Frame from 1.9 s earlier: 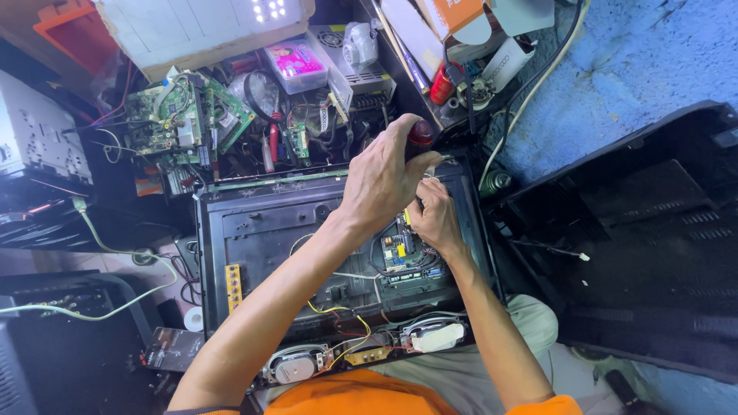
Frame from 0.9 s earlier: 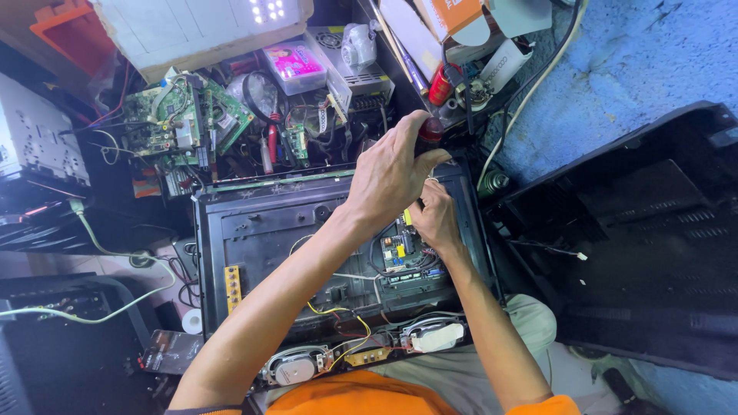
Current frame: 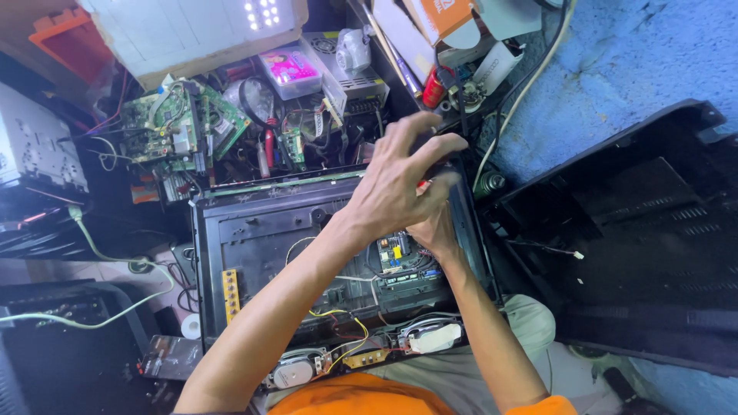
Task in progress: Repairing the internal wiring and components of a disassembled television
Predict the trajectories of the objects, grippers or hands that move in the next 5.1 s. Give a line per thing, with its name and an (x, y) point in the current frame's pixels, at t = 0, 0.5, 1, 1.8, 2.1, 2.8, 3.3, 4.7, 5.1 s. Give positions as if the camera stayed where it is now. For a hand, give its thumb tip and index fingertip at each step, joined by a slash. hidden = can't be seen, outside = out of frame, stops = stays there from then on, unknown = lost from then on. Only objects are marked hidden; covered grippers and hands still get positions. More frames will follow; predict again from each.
red and black screwdriver: (424, 182) (419, 155) (410, 158) (411, 165) (408, 167) (411, 163) (410, 165) (407, 148) (413, 147)
left hand: (455, 177)/(465, 138) (428, 156)/(445, 129) (418, 162)/(432, 124) (409, 114)/(429, 159) (414, 129)/(417, 125) (421, 118)/(426, 156) (416, 125)/(424, 147) (421, 131)/(427, 134) (440, 135)/(434, 131)

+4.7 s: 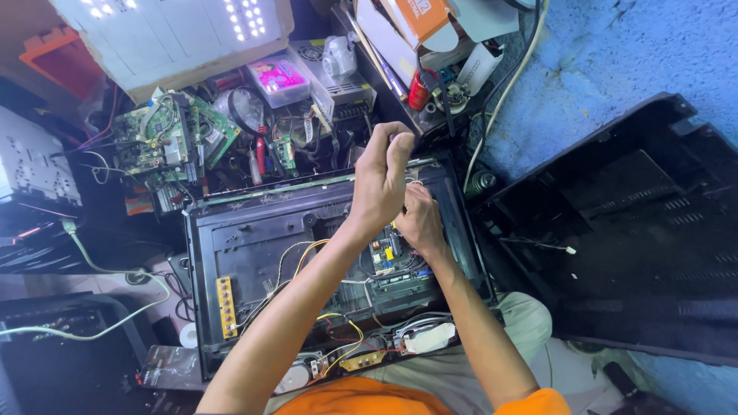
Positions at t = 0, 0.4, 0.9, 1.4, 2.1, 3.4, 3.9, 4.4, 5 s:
red and black screwdriver: (392, 156) (398, 154) (395, 155) (394, 164) (321, 232) (263, 279) (264, 264) stops
yellow and orange wire bundle: (311, 246) (311, 246) (311, 246) (311, 246) (343, 248) (314, 250) (348, 243) (348, 242) (354, 243)
left hand: (405, 138)/(413, 140) (424, 142)/(419, 138) (415, 137)/(420, 139) (405, 127)/(409, 162) (340, 224)/(329, 220) (288, 232)/(264, 209) (343, 250)/(342, 242) (340, 242)/(335, 246) (350, 242)/(350, 243)
right hand: (396, 199)/(396, 206) (396, 198)/(395, 206) (391, 195)/(397, 205) (387, 197)/(395, 205) (372, 222)/(370, 213) (363, 235)/(364, 234) stops

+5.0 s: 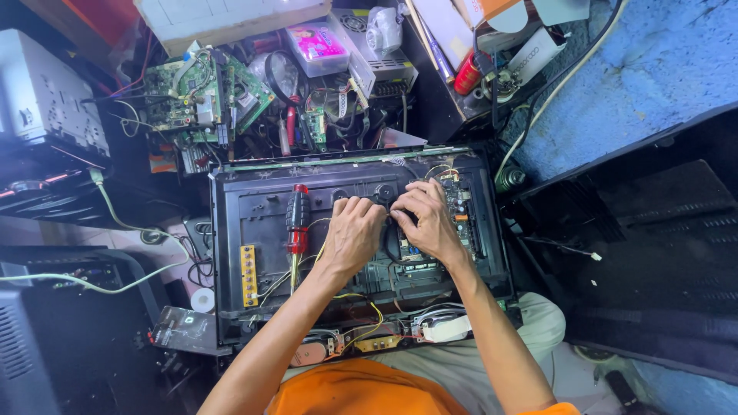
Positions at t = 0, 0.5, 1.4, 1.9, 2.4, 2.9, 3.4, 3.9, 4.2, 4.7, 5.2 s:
yellow and orange wire bundle: (387, 216) (389, 214) (387, 200) (386, 202) (385, 203) (387, 199) (386, 200) (388, 209) stops
left hand: (384, 214)/(383, 216) (379, 216)/(383, 214) (373, 202)/(381, 193) (374, 204)/(383, 198) (373, 206)/(383, 197) (374, 207)/(385, 198) (376, 212)/(384, 201) (381, 215)/(385, 212) stops
right hand: (392, 212)/(392, 210) (400, 209)/(392, 207) (392, 223)/(387, 207) (388, 226)/(389, 213) (393, 219)/(391, 214) (393, 224)/(391, 219) (393, 226)/(390, 219) (392, 213)/(392, 208) (392, 211)/(393, 210) (395, 217)/(396, 213) (394, 217)/(397, 213)

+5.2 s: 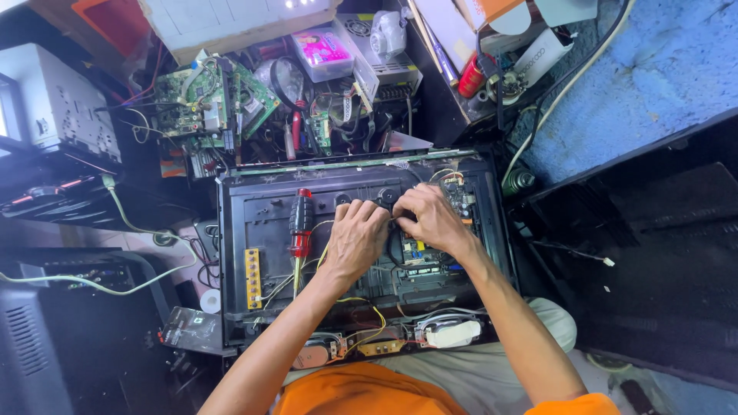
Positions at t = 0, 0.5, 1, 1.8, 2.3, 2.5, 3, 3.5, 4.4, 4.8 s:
yellow and orange wire bundle: (392, 219) (390, 214) (378, 206) (354, 228) (353, 233) (356, 235) (357, 231) (354, 230) (378, 222) (382, 223)
left hand: (385, 221)/(387, 219) (380, 217)/(385, 211) (366, 209)/(370, 197) (379, 259)/(369, 227) (379, 262)/(376, 236) (378, 263)/(375, 238) (363, 255)/(364, 239) (365, 245)/(364, 231) (369, 224)/(370, 220) (374, 223)/(375, 221)
right hand: (398, 222)/(401, 218) (401, 210)/(393, 207) (401, 207)/(396, 197) (399, 215)/(397, 209) (399, 234)/(386, 227) (403, 238)/(389, 229) (395, 223)/(398, 215) (389, 218)/(391, 208) (391, 221)/(387, 220) (390, 220)/(388, 223)

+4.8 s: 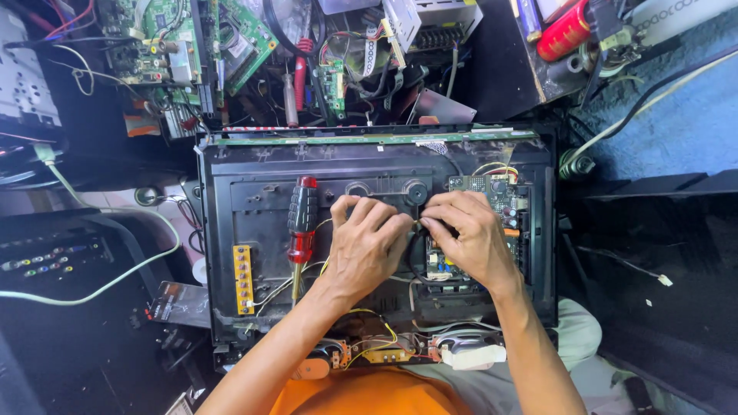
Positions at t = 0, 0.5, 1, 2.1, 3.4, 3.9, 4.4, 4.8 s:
red and black screwdriver: (302, 234) (302, 234) (302, 234) (302, 234) (302, 234) (312, 230) (292, 245) (292, 269)
yellow and orange wire bundle: (416, 221) (416, 226) (419, 229) (404, 226) (359, 231) (343, 247) (340, 252) (335, 256)
left hand: (406, 222)/(409, 222) (410, 222)/(405, 226) (406, 228)/(409, 229) (385, 232)/(406, 220) (345, 237)/(351, 224) (324, 246)/(295, 207) (280, 252)/(278, 201) (292, 273)/(280, 243)
right hand: (426, 217)/(423, 220) (424, 223)/(429, 224) (438, 216)/(425, 209) (427, 231)/(426, 227) (384, 237)/(370, 229) (382, 244)/(359, 231) (365, 251)/(354, 232) (359, 254)/(350, 232)

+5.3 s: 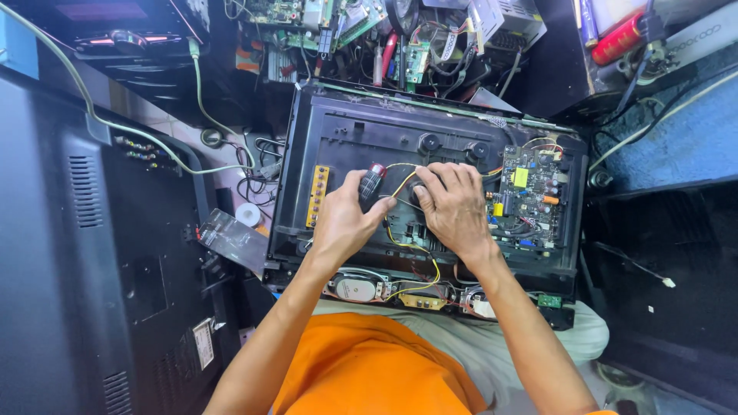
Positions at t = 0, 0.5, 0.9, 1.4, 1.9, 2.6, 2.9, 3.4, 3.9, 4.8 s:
red and black screwdriver: (368, 191) (389, 174) (356, 197) (355, 207) (357, 205) (366, 206) (382, 195) (417, 168) (425, 169) (426, 165)
yellow and orange wire bundle: (404, 182) (409, 177) (401, 189) (397, 186) (399, 186) (402, 185) (409, 179) (425, 170) (428, 173) (432, 163)
left hand: (392, 203)/(372, 178) (400, 185)/(379, 167) (373, 202)/(357, 184) (375, 214)/(360, 196) (376, 213)/(361, 198) (376, 216)/(362, 198) (388, 205)/(373, 180) (409, 183)/(401, 156) stops
right hand: (415, 185)/(416, 168) (417, 188)/(417, 164) (400, 237)/(394, 223) (397, 220)/(398, 220) (396, 215)/(393, 214) (395, 240)/(393, 223) (397, 241)/(395, 224) (426, 197)/(434, 165) (417, 203)/(429, 164) (418, 206)/(446, 152)

